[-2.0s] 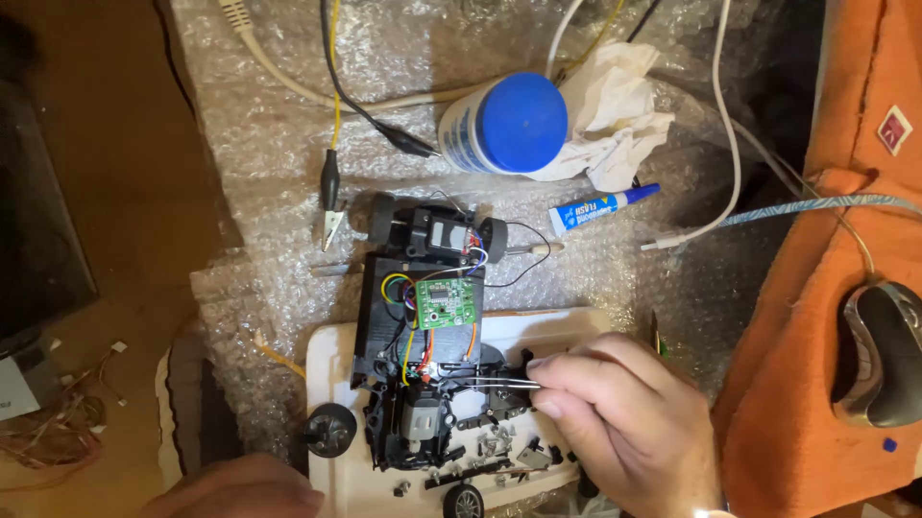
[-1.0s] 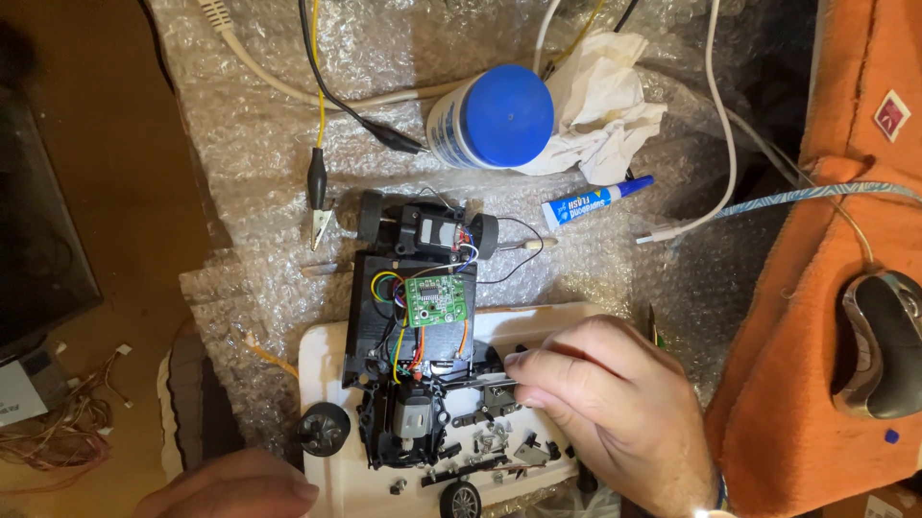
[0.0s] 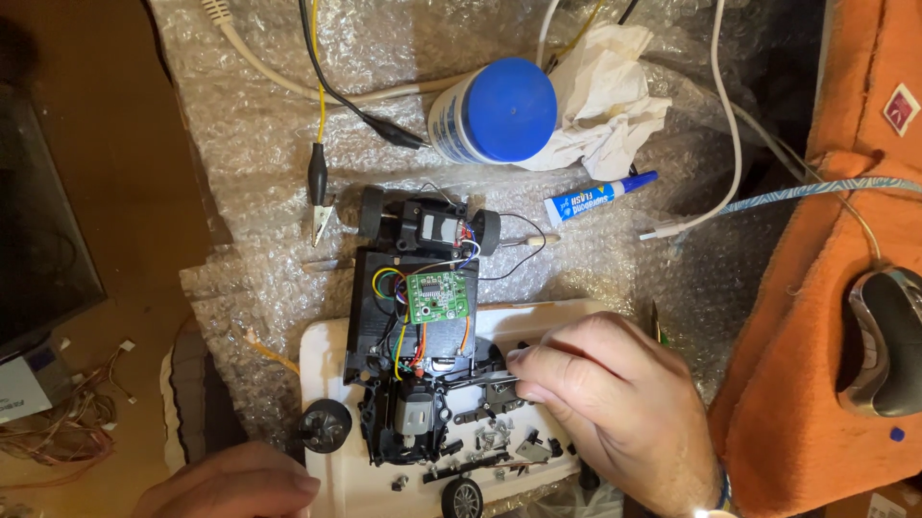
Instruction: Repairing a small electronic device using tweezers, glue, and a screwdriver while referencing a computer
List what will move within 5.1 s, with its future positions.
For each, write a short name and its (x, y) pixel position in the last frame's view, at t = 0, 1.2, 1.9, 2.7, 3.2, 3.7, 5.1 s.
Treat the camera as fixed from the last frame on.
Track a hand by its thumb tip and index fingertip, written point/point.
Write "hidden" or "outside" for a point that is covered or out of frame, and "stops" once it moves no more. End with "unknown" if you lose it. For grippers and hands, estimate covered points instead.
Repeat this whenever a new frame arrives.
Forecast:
metal tweezers: (487, 378) outside outside outside outside (621, 506) (605, 491)
left hand: outside/(320, 489) outside outside outside outside outside outside
right hand: (523, 382)/(517, 364) outside/(520, 517) outside outside outside (632, 515)/(637, 502) (623, 516)/(641, 512)

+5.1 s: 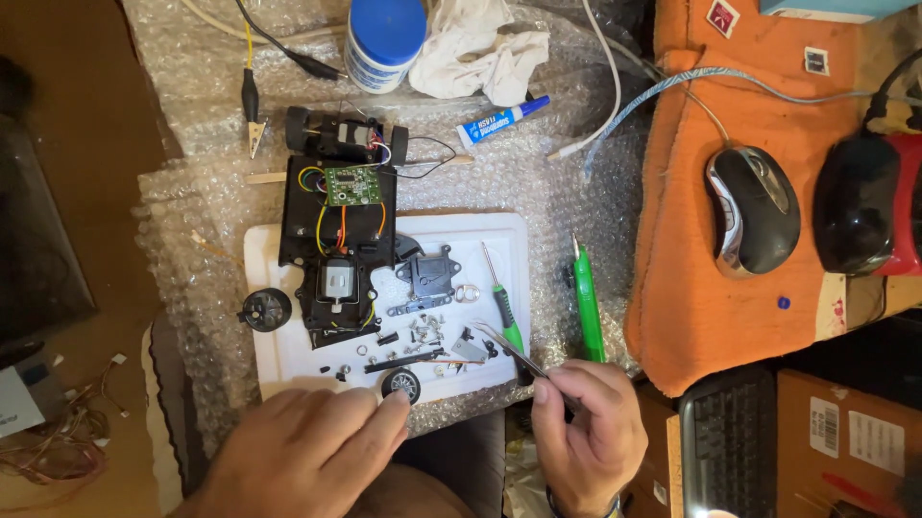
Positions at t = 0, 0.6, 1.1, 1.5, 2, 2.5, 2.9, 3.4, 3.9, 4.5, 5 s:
metal tweezers: (524, 361) (526, 362) (523, 360) (523, 363) (518, 365) (520, 367) (494, 349) (483, 341) (465, 338) (473, 358) (473, 358)
toy wheel with silver spokes: (401, 386) (394, 399) (288, 380) (304, 373) hidden hidden hidden (303, 378) stops
small black plastic sleeve: (388, 338) (388, 338) (388, 338) (388, 338) (388, 338) (387, 375) (387, 410) (379, 459) (365, 466) (428, 510) (455, 469)
left hand: (400, 418)/(402, 402) (372, 471)/(391, 398) (273, 410)/(279, 391) (306, 407)/(299, 389) (372, 391)/(384, 354) (380, 381)/(384, 371) (379, 433)/(365, 433) (364, 493)/(352, 477) (356, 500)/(338, 496) outside (327, 468)/(338, 408)
right hand: (542, 380)/(555, 372) (549, 385)/(567, 381) (545, 387)/(562, 379) (545, 389)/(561, 381) (543, 393)/(557, 385) (545, 395)/(563, 388) (511, 373)/(530, 377) (488, 377)/(506, 396) (453, 399)/(457, 386) outside/(416, 494) (449, 487)/(453, 462)

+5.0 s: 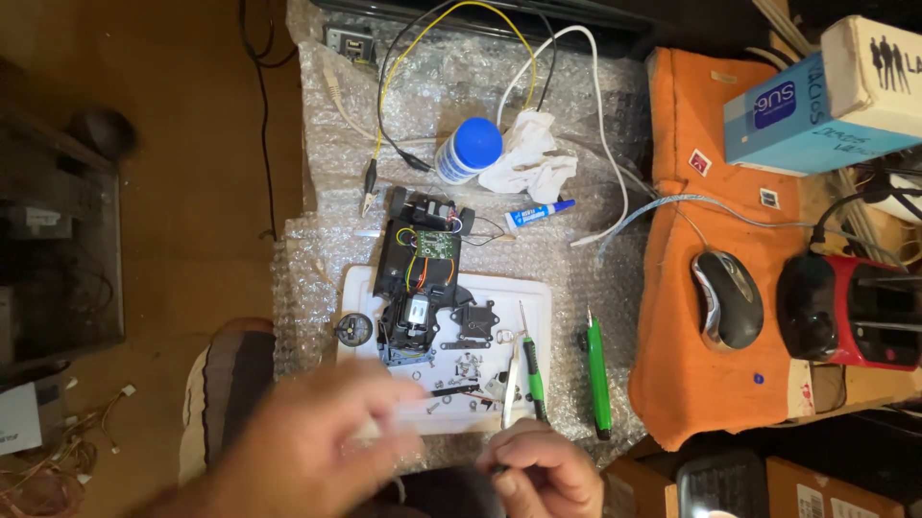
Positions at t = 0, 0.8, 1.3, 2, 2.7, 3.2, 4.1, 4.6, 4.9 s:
black toy car chassis with circuit board: (419, 268) (419, 268) (420, 270) (434, 346) (408, 423) (375, 449) (403, 487) (421, 498) (425, 496)
small black plastic sleeve: (497, 469) (479, 279) (485, 278) (509, 394) (545, 356) (562, 338) (555, 342) stops
left hand: (411, 440)/(419, 399) (371, 250)/(375, 226) (373, 248)/(387, 221) (380, 314)/(418, 281) (352, 381)/(391, 354) (327, 405)/(353, 365) (351, 453)/(393, 408) (367, 485)/(404, 437) (369, 483)/(394, 428)
right hand: (499, 472)/(502, 455) (487, 286)/(486, 294) (492, 284)/(492, 295) (516, 404)/(518, 409) (571, 451)/(563, 455) (567, 348)/(572, 337) (576, 409)/(572, 377) (492, 517)/(521, 435) (496, 506)/(521, 439)

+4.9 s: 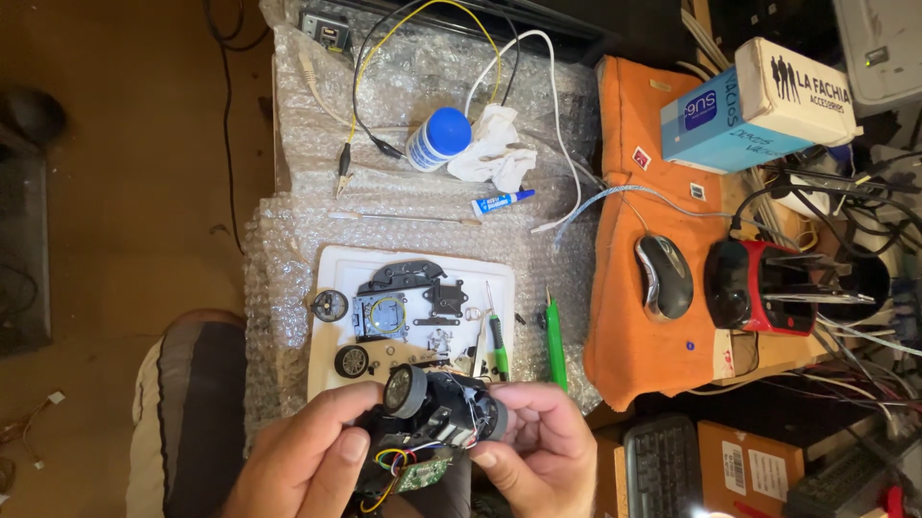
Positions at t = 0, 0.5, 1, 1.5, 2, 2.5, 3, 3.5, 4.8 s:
black toy car chassis with circuit board: (408, 453) (412, 450) (398, 452) (410, 452) (447, 457) (471, 468) (471, 465) (469, 465) (435, 465)
left hand: (357, 438)/(377, 391) (352, 426)/(388, 387) (352, 401)/(389, 376) (360, 437)/(410, 371) (457, 494)/(455, 381) (446, 474)/(464, 427) (434, 462)/(459, 417) (454, 471)/(469, 423) (459, 370)/(482, 409)
right hand: (476, 453)/(495, 395) (476, 461)/(500, 401) (483, 476)/(471, 460) (459, 509)/(457, 501) (562, 451)/(561, 379) (516, 445)/(526, 401) (516, 448)/(529, 409) (515, 446)/(527, 409) (529, 427)/(538, 400)

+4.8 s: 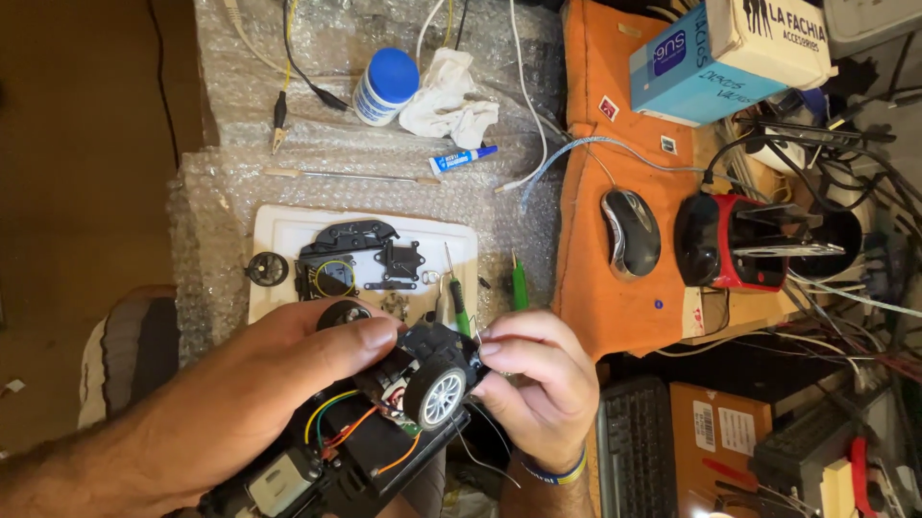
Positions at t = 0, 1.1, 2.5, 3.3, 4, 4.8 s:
black toy car chassis with circuit board: (372, 424) (378, 420) (440, 402) (444, 400) (440, 396) (437, 394)
left hand: (396, 323)/(426, 365) (371, 444)/(401, 353) (417, 407)/(418, 383) (439, 419)/(431, 392) (407, 405)/(417, 386) (385, 407)/(410, 385)
right hand: (477, 381)/(488, 353) (459, 421)/(479, 372) (473, 429)/(485, 408) (471, 415)/(481, 414) (491, 427)/(484, 410) (492, 428)/(481, 411)

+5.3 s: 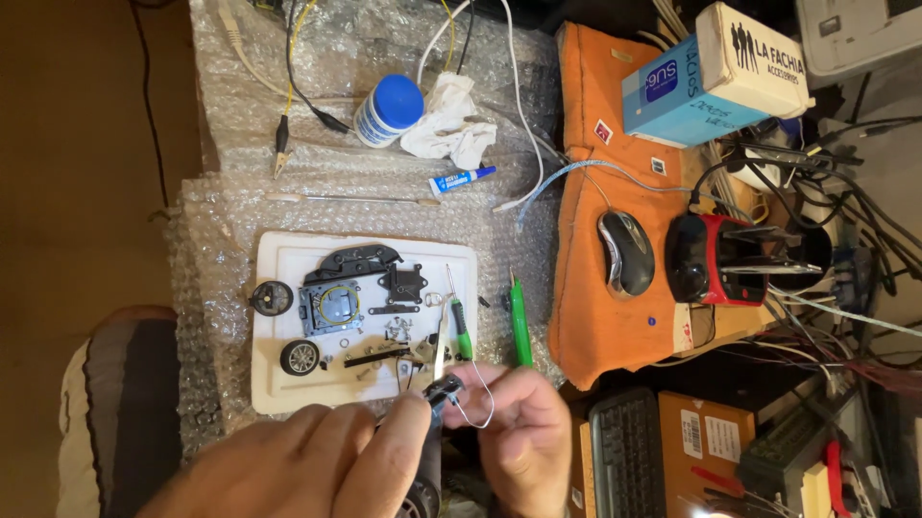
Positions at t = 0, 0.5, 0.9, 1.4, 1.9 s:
black toy car chassis with circuit board: (434, 407) (364, 435) (367, 439) (353, 438) (321, 434)
blue glue tube: (460, 180) (460, 180) (443, 178) (450, 179) (516, 302)
left hand: (385, 453)/(412, 389) outside/(358, 376) (335, 469)/(357, 375) outside/(346, 374) outside/(341, 362)
right hand: (513, 449)/(485, 408) (489, 228)/(484, 215) (471, 178)/(453, 156) (467, 198)/(461, 166) (505, 305)/(526, 303)

